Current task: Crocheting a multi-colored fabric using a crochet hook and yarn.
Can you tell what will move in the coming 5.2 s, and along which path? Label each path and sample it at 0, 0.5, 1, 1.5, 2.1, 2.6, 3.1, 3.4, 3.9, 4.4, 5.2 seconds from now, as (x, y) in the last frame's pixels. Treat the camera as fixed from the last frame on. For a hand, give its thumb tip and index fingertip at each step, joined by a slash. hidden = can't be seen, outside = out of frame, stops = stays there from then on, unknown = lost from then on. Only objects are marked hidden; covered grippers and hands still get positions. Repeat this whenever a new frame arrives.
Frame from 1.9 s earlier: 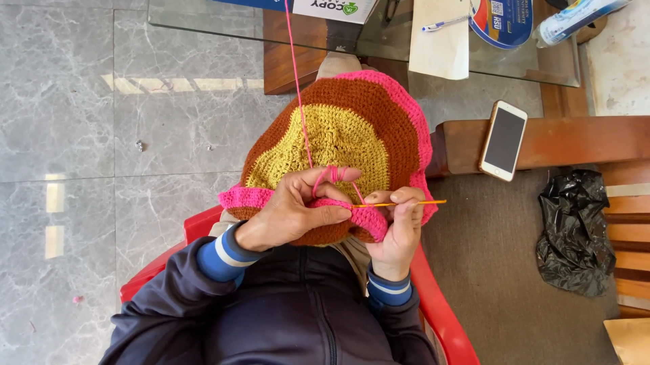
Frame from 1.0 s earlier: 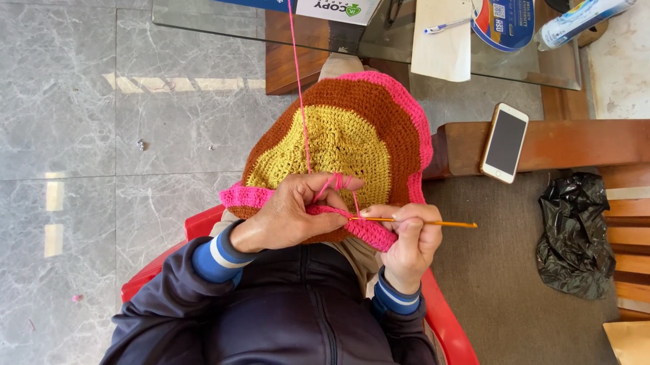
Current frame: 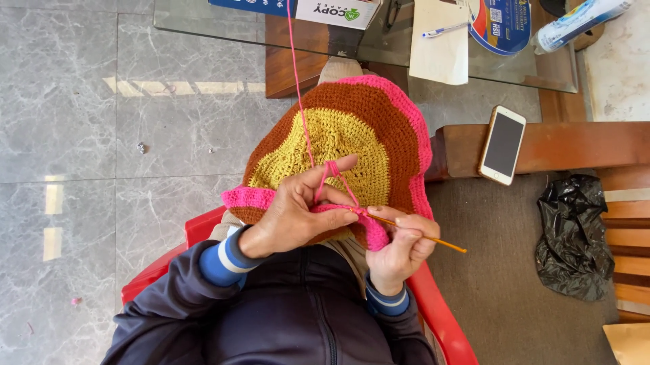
golden crochet hook: (414, 232) (375, 227) (410, 252) (402, 226) (387, 237) (396, 246) (402, 248) (399, 248) (398, 250) (403, 250) (404, 214)
left hand: (357, 220)/(357, 160) (361, 220)/(340, 141) (349, 216)/(358, 161) (357, 217)/(365, 170) (374, 226)/(365, 161) (349, 214)/(355, 163) (345, 228)/(362, 180) (332, 223)/(354, 191) (335, 220)/(360, 178) (344, 234)/(368, 181) (362, 216)/(377, 176)
right hand: (419, 229)/(401, 224) (371, 230)/(371, 215) (409, 252)/(399, 242) (408, 223)/(393, 218) (381, 228)/(382, 220) (401, 253)/(394, 234) (407, 250)/(400, 237) (402, 250)/(391, 239) (402, 255)/(393, 238) (406, 257)/(397, 239) (410, 210)/(397, 209)

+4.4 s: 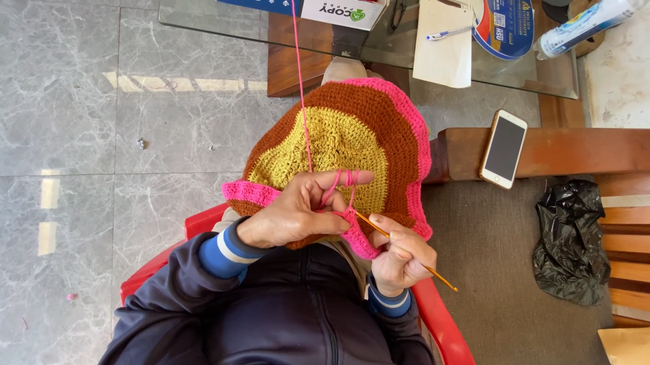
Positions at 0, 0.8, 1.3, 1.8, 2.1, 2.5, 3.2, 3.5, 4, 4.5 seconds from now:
yellow, brown and pink crocheted fabric: (335, 158) (336, 153) (340, 154) (420, 54) (364, 144) (361, 141) (361, 138) (350, 135) (345, 138) (347, 140)
golden crochet hook: (405, 250) (406, 215) (397, 219) outside (442, 190) (437, 206) (392, 218) (412, 207) (418, 211) (420, 225)
pink yarn strand: (303, 106) (300, 103) (304, 102) (332, 93) (353, 86) (335, 95) (327, 100) (323, 106) (319, 111) (319, 110)
left hand: (347, 233)/(372, 181) (365, 216)/(380, 176) (370, 202)/(373, 159) (625, 61)/outside (385, 173)/(367, 181) (365, 205)/(364, 128) (379, 209)/(357, 137) (370, 225)/(378, 155) (354, 222)/(381, 174) (351, 217)/(378, 175)
right hand: (408, 257)/(399, 239) (412, 210)/(399, 209) (386, 211)/(377, 206) outside (443, 181)/(433, 186) (445, 203)/(430, 200) (380, 203)/(382, 195) (429, 209)/(407, 204) (428, 207)/(412, 209) (418, 222)/(407, 220)

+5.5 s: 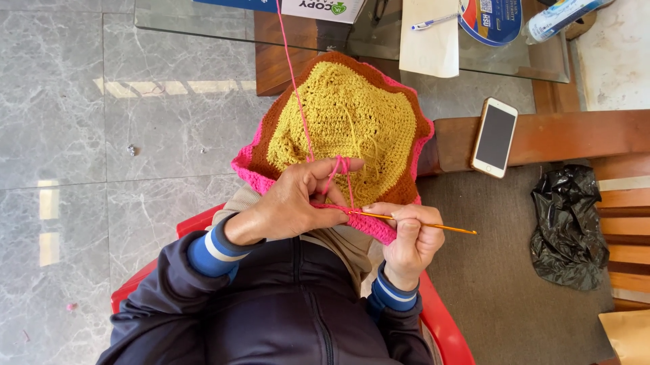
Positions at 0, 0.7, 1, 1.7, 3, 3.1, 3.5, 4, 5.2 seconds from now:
golden crochet hook: (414, 221) (386, 239) (414, 227) (368, 221) (381, 218) (395, 227) (405, 240) (406, 242) (408, 217)
left hand: (346, 218)/(365, 163) (352, 206)/(356, 163) (349, 209)/(356, 186) (362, 221)/(337, 132) (363, 220)/(355, 141) (361, 216)/(363, 139) (347, 214)/(371, 157) (348, 213)/(364, 150) (369, 219)/(365, 150)
right hand: (416, 221)/(400, 219) (380, 236)/(373, 217) (417, 219)/(405, 220) (359, 230)/(364, 217) (379, 224)/(372, 210) (399, 233)/(391, 216) (414, 244)/(403, 232) (414, 246)/(405, 235) (421, 213)/(406, 212)

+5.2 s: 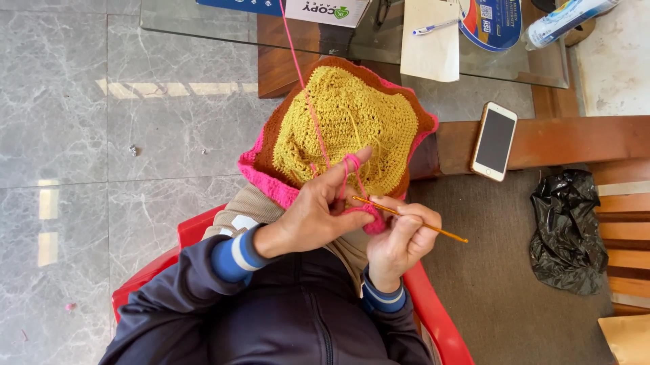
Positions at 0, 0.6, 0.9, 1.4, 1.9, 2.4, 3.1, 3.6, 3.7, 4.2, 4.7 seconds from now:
golden crochet hook: (409, 219) (400, 213) (410, 209) (367, 223) (414, 225) (403, 222) (381, 227) (421, 236) (423, 231) (384, 227) (406, 248)
pink yarn strand: (311, 106) (304, 108) (304, 110) (307, 108) (304, 108) (297, 105) (313, 107) (305, 110) (306, 110) (313, 110) (305, 111)
left hand: (370, 220)/(367, 152) (352, 215)/(363, 162) (346, 216)/(361, 171) (354, 207)/(354, 155) (351, 212)/(359, 188) (334, 170)/(327, 171) (374, 223)/(366, 157) (351, 212)/(358, 190) (351, 214)/(356, 193) (373, 224)/(348, 143) (347, 218)/(353, 142)
right hand: (422, 215)/(407, 214) (410, 213)/(396, 204) (424, 206)/(407, 205) (357, 225)/(360, 217) (429, 227)/(410, 221) (416, 221)/(397, 220) (373, 219)/(379, 210) (431, 236)/(413, 227) (438, 233)/(419, 227) (378, 217)/(381, 212) (411, 254)/(401, 240)

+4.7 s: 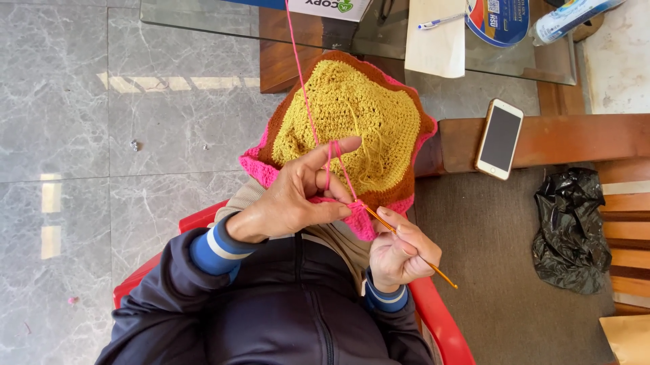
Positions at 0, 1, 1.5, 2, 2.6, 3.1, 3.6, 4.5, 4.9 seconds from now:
golden crochet hook: (409, 246) (407, 255) (406, 252) (414, 252) (404, 221) (384, 209) (409, 216) (412, 244) (380, 223)
left hand: (350, 217)/(357, 139) (353, 222)/(364, 149) (354, 209)/(362, 157) (353, 226)/(371, 166) (373, 232)/(375, 158) (353, 217)/(361, 160) (344, 218)/(358, 175) (345, 207)/(350, 190) (365, 215)/(346, 145)
right hand: (414, 253)/(404, 238) (409, 266)/(405, 251) (408, 266)/(405, 245) (420, 263)/(412, 246) (415, 215)/(404, 215) (386, 214)/(385, 205) (426, 215)/(408, 212) (424, 249)/(409, 239) (366, 212)/(374, 208)

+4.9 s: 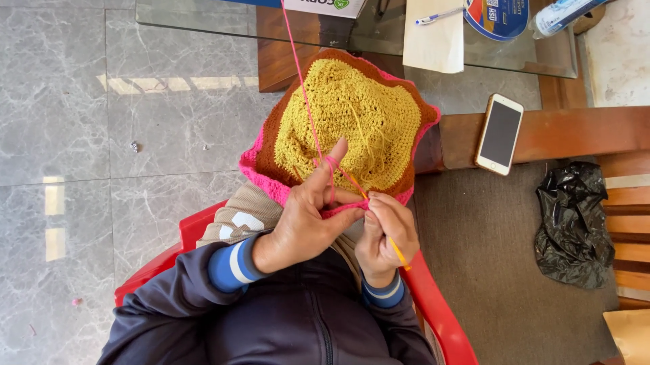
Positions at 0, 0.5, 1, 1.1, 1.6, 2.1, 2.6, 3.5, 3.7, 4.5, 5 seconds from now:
golden crochet hook: (379, 221) (407, 244) (406, 246) (406, 247) (413, 228) (375, 218) (401, 239) (407, 218) (395, 215) (404, 219) (385, 223)
pink yarn strand: (308, 106) (301, 107) (301, 106) (301, 105) (302, 103) (308, 105) (301, 105) (299, 107) (304, 107) (267, 103) (291, 108)
left hand: (364, 213)/(343, 143) (350, 216)/(348, 141) (350, 216)/(352, 148) (348, 212)/(353, 149) (355, 208)/(358, 148) (370, 214)/(352, 142) (350, 208)/(355, 153) (359, 211)/(362, 163) (367, 220)/(368, 158) (318, 163)/(320, 138) (351, 224)/(355, 140)
right hand: (365, 210)/(372, 206) (415, 256)/(405, 238) (411, 251)/(404, 237) (413, 256)/(405, 241) (428, 236)/(410, 225) (365, 223)/(369, 211) (407, 248)/(400, 233) (425, 221)/(406, 215) (406, 213)/(393, 209) (404, 216)/(392, 214) (368, 217)/(376, 206)

